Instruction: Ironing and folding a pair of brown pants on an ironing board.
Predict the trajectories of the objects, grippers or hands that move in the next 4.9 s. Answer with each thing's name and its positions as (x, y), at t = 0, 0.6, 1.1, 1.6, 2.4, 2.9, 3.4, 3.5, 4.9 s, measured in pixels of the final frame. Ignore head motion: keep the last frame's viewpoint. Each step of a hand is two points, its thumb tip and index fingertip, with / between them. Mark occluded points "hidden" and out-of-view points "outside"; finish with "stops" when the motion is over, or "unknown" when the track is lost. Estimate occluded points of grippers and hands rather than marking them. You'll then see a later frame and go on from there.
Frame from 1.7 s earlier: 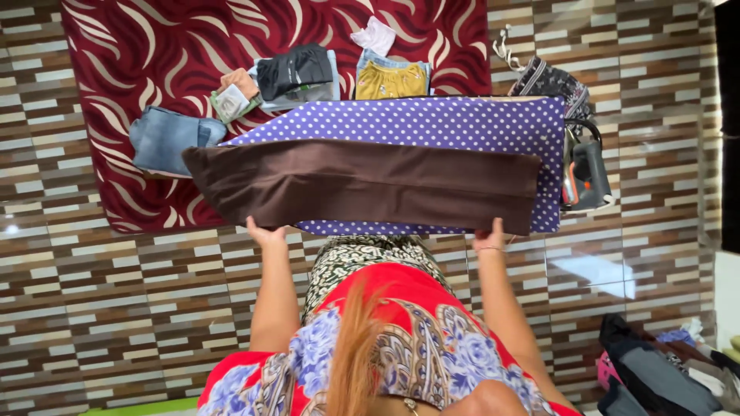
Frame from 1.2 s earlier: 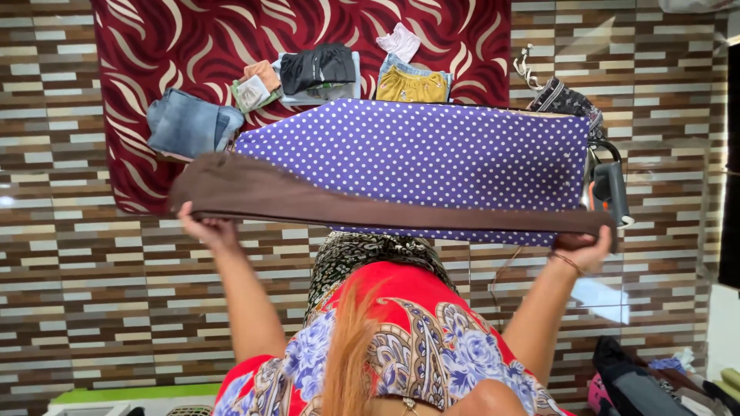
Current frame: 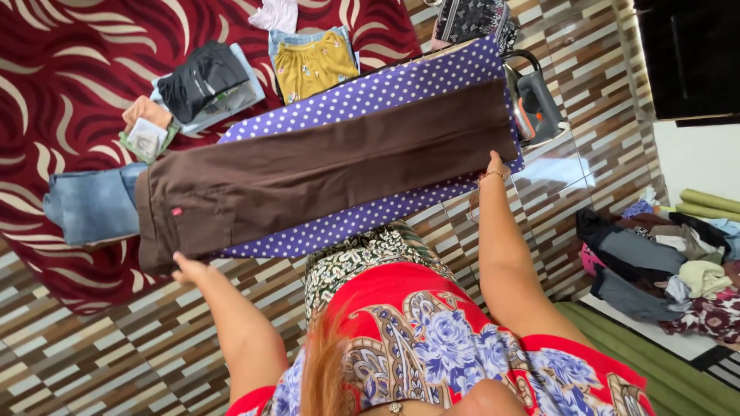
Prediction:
brown pants: (330, 171) (304, 170) (304, 170) (304, 170) (304, 170) (304, 170) (304, 170) (304, 170) (296, 177)
grey clothes iron: (535, 107) (504, 97) (507, 102) (425, 111) (424, 126) (451, 140) (336, 185) (328, 191) (317, 210)
left hand: (166, 245)/(164, 265) (226, 238)/(209, 230) (343, 202)/(336, 174) (346, 201)/(330, 173) (343, 203)/(326, 175) (299, 232)/(300, 208) (275, 231)/(273, 222) (251, 229)/(251, 228) (173, 257)/(174, 260)
right hand: (494, 147)/(495, 154) (502, 118)/(529, 107) (496, 91)/(517, 100) (409, 119)/(437, 113) (412, 120)/(435, 126) (440, 144)/(462, 140) (315, 204)/(333, 187) (312, 212)/(326, 193) (304, 231)/(314, 211)

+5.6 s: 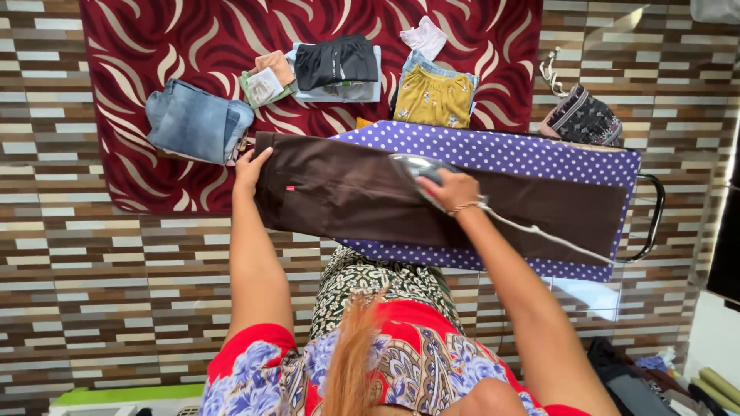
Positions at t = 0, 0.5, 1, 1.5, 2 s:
brown pants: (430, 206) (431, 209) (413, 198) (402, 182) (402, 182)
grey clothes iron: (431, 181) (354, 154) (553, 212) (520, 249) (532, 223)
left hand: (271, 145)/(267, 143) (266, 144)/(262, 142) (276, 149)/(261, 135) (392, 230)/(401, 203) (354, 212)/(388, 200)
right hand: (415, 185)/(435, 181) (332, 165)/(354, 156) (552, 200)/(566, 217) (506, 259)/(522, 253) (512, 232)/(531, 233)

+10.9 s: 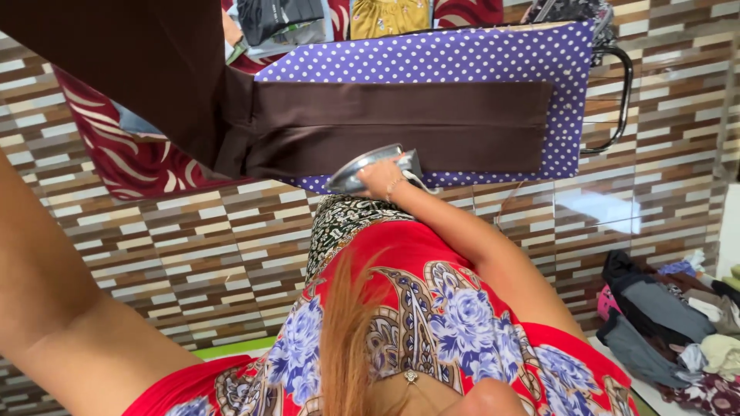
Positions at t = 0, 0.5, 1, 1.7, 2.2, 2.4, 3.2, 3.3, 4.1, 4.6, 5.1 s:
brown pants: hidden hidden hidden (358, 122) (346, 121) (351, 119) (351, 136) (348, 150) (465, 182) (409, 122) (361, 137)
grey clothes iron: (372, 171) (464, 167) (556, 149) (608, 118) stops
right hand: (356, 194)/(371, 176) (447, 179)/(468, 171) (558, 128)/(570, 147) (537, 130)/(539, 142) (498, 166)/(514, 166) (507, 165)/(521, 164) (515, 140)/(527, 129) (524, 152)/(539, 146) (703, 194)/(701, 201) (709, 139)/(727, 134) (567, 188)/(575, 174)

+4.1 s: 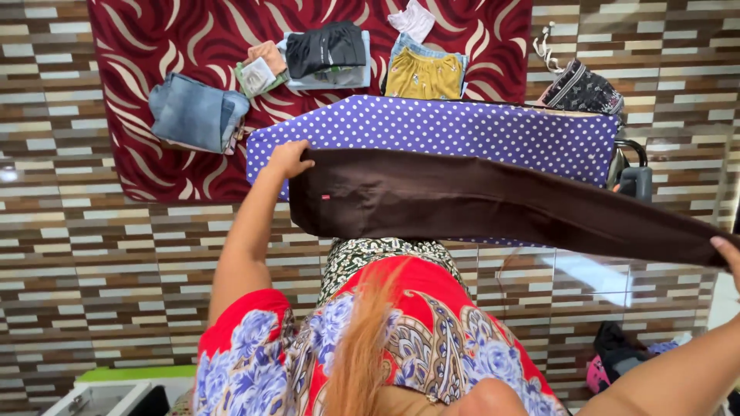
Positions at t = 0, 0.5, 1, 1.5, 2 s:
brown pants: (491, 201) (453, 139) (403, 150) (409, 154) (406, 162)
left hand: (316, 168)/(310, 151) (214, 134)/(216, 122) (214, 184)/(222, 167) (240, 159)/(265, 159) (227, 161)/(229, 159)
right hand: (706, 233)/(705, 240) (712, 182)/(727, 180) (581, 220)/(590, 207) (536, 197)/(532, 205) (552, 213)/(552, 220)

